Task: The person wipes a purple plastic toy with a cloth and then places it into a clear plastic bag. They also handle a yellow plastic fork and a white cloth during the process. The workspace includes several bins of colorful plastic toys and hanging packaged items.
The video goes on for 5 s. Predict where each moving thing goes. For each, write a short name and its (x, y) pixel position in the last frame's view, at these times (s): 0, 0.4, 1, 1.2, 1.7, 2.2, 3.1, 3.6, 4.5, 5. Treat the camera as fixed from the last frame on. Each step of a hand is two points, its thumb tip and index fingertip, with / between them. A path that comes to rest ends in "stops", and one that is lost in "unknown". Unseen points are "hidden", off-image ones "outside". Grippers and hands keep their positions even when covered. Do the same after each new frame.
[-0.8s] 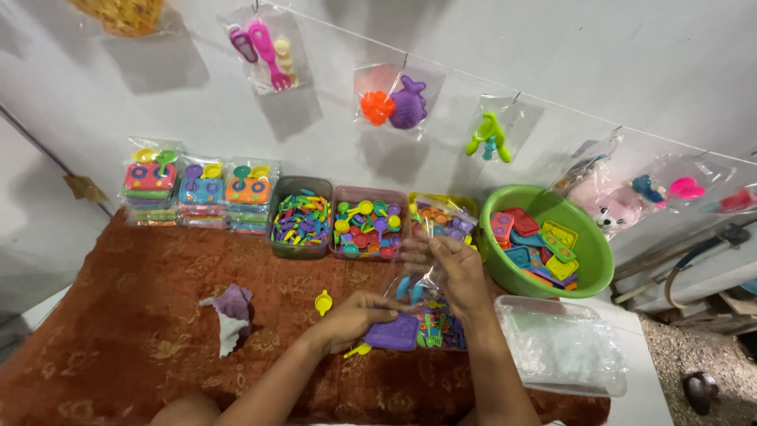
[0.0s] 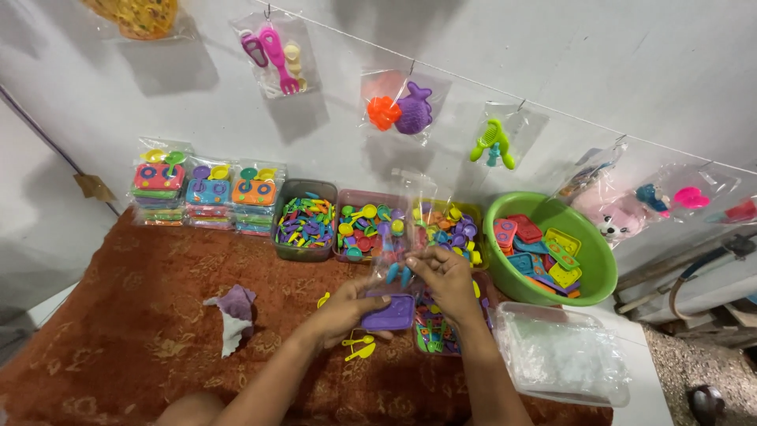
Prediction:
clear plastic bag: (402, 248) (400, 243) (403, 245) (400, 243) (405, 238) (390, 234) (385, 256) (388, 251) (380, 259) (385, 263)
purple plastic toy stove: (388, 312) (386, 307) (389, 308) (388, 305) (388, 301) (385, 297) (385, 299) (388, 290) (384, 292) (388, 299)
left hand: (387, 301)/(393, 284) (381, 301)/(389, 286) (379, 303)/(392, 291) (379, 302)/(392, 289) (375, 297)/(394, 280) (381, 288)/(392, 272) (367, 287)/(383, 268) (375, 282)/(385, 272) (380, 284)/(376, 274) (389, 277)/(385, 268)
right hand: (411, 260)/(411, 254) (403, 261)/(403, 255) (395, 272)/(399, 258) (396, 267)/(398, 258) (401, 262)/(396, 256) (400, 258)/(396, 253) (390, 285)/(394, 282) (395, 275)/(394, 262) (406, 262)/(402, 254) (401, 260)/(402, 254)

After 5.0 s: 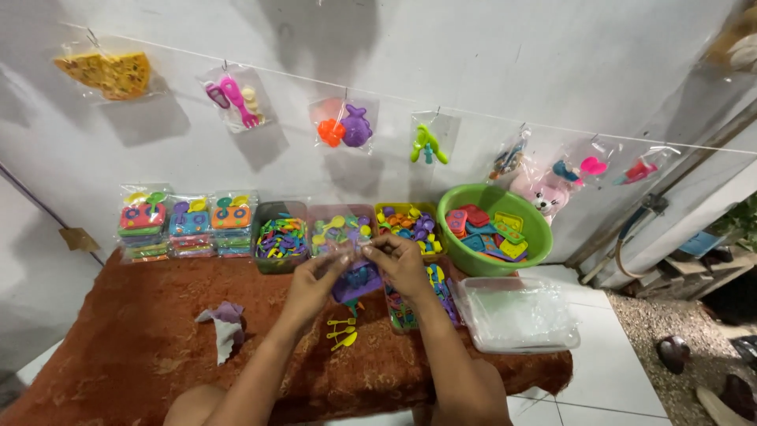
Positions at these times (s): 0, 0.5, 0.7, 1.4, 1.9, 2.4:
clear plastic bag: (350, 252) (329, 257) (329, 252) (319, 259) (323, 258) (326, 256)
purple plastic toy stove: (356, 282) (332, 277) (336, 282) (326, 295) (333, 295) (336, 292)
left hand: (352, 261)/(350, 256) (323, 232)/(333, 224) (319, 229)/(330, 218) (309, 243)/(306, 221) (306, 237)/(302, 220) (309, 237)/(314, 217)
right hand: (364, 248)/(365, 244) (364, 274)/(361, 271) (356, 312)/(352, 311) (354, 317)/(358, 292) (353, 325)/(358, 316) (358, 316)/(354, 305)

